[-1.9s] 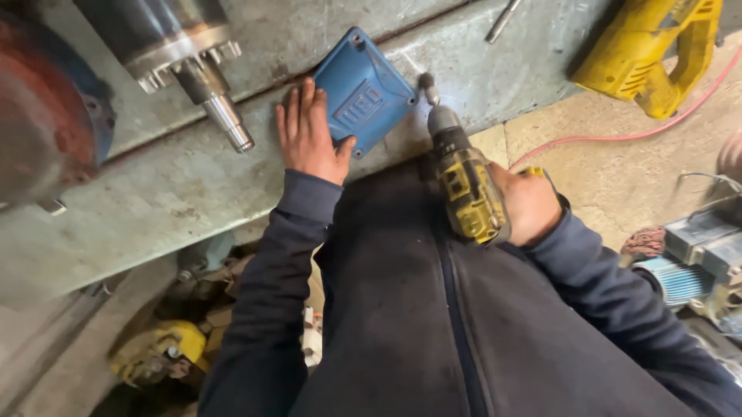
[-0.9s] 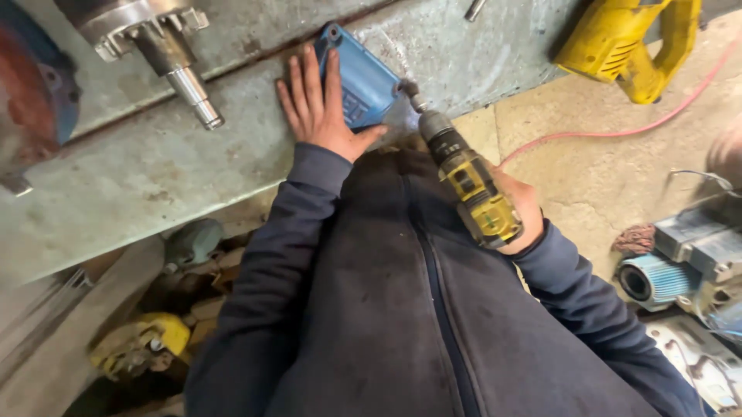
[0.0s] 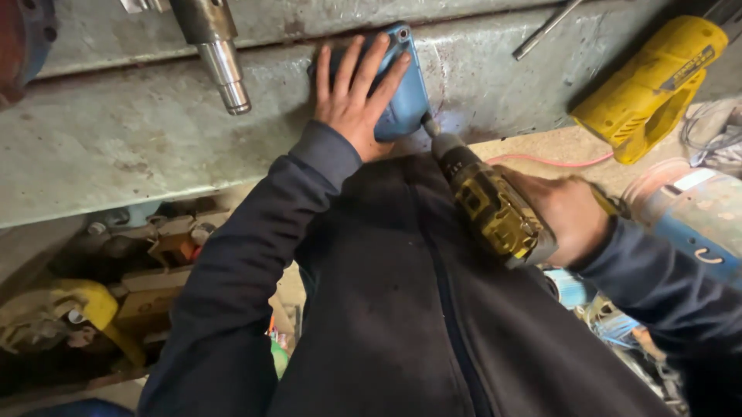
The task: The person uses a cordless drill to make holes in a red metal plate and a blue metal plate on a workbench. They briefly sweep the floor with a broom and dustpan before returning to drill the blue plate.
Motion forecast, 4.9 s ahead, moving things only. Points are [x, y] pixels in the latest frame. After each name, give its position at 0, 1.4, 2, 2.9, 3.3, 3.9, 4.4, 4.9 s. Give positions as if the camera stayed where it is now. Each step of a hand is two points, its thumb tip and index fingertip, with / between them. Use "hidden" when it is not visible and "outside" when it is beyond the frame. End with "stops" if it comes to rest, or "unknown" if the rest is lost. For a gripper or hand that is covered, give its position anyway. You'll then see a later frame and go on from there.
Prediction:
blue square metal cover plate: [374, 86] [378, 84] [363, 98] [351, 100] [351, 97] [352, 96] [353, 90] [341, 100]
yellow and black cordless drill: [492, 205] [474, 220] [510, 219] [483, 193] [477, 190] [458, 212] [493, 227] [469, 241]
left hand: [393, 133]/[405, 57] [383, 137]/[402, 56] [371, 155]/[378, 62] [387, 139]/[366, 66] [386, 139]/[366, 67] [383, 138]/[360, 62] [362, 142]/[353, 63] [357, 153]/[331, 84]
right hand: [497, 239]/[490, 164] [483, 243]/[476, 168] [506, 240]/[516, 185] [487, 223]/[480, 149] [492, 237]/[493, 131] [482, 225]/[473, 169] [483, 241]/[488, 204] [465, 244]/[464, 213]

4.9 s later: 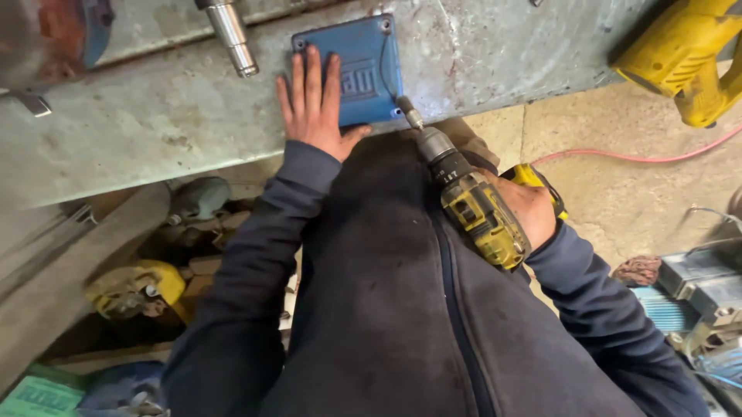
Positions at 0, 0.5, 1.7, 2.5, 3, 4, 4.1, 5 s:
yellow and black cordless drill: [477, 208] [464, 192] [537, 156] [493, 129] [450, 137] [417, 190] [410, 191] [406, 182]
left hand: [370, 129]/[335, 55] [368, 125]/[335, 59] [353, 124]/[349, 7] [386, 122]/[308, 73] [383, 116]/[313, 70] [380, 124]/[317, 65] [377, 127]/[318, 65] [372, 127]/[318, 66]
right hand: [473, 212]/[470, 178] [458, 206]/[455, 165] [528, 166]/[531, 129] [492, 142]/[474, 111] [459, 168]/[438, 129] [428, 204]/[408, 156] [418, 208]/[399, 159] [406, 201]/[396, 144]

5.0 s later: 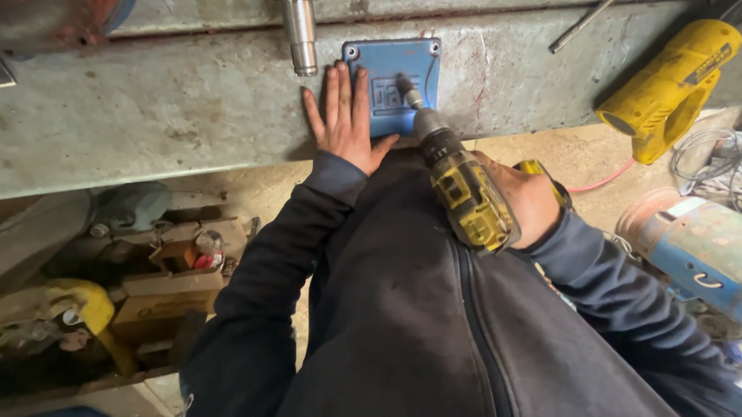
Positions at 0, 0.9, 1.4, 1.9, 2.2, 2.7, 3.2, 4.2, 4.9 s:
yellow and black cordless drill: [466, 191] [450, 203] [448, 201] [460, 193] [457, 202] [453, 198] [434, 202] [448, 192] [456, 179]
left hand: [396, 139]/[358, 74] [396, 137]/[352, 72] [395, 138]/[354, 73] [392, 139]/[355, 74] [389, 138]/[352, 73] [390, 139]/[357, 74] [384, 138]/[352, 75] [381, 144]/[339, 72] [385, 141]/[348, 71]
right hand: [462, 209]/[461, 155] [455, 206]/[448, 156] [453, 211]/[447, 158] [461, 214]/[457, 161] [463, 221]/[458, 163] [463, 215]/[463, 163] [455, 206]/[449, 154] [449, 206]/[445, 154] [453, 200]/[462, 143]

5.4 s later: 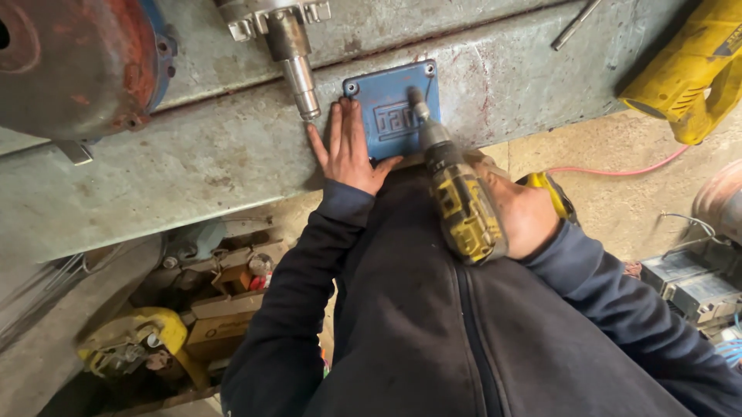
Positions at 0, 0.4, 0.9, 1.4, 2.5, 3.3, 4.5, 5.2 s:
yellow and black cordless drill: [464, 202] [487, 202] [500, 208] [505, 191] [516, 179] [519, 166] [468, 175] [473, 175]
left hand: [398, 159]/[351, 104] [399, 158]/[354, 105] [425, 160]/[414, 106] [419, 163]/[414, 107] [424, 167]/[420, 106] [398, 174]/[386, 134] [414, 155]/[370, 103] [413, 156]/[365, 104]
right hand: [465, 217]/[466, 165] [482, 222]/[492, 162] [498, 224]/[499, 176] [507, 206]/[501, 161] [509, 200]/[499, 155] [514, 180]/[509, 146] [462, 191]/[457, 143] [476, 192]/[483, 135]

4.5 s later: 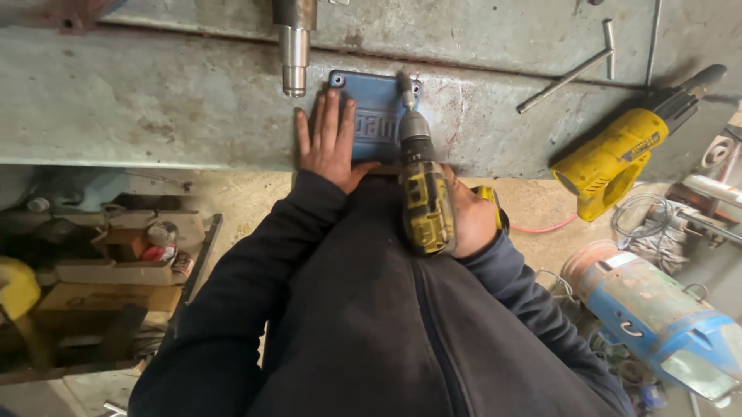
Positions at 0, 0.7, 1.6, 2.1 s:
left hand: [375, 163]/[348, 99] [373, 164]/[344, 99] [423, 172]/[457, 147] [421, 165]/[439, 153]
right hand: [417, 209]/[424, 164] [428, 214]/[447, 164] [428, 216]/[440, 178] [418, 215]/[428, 183]

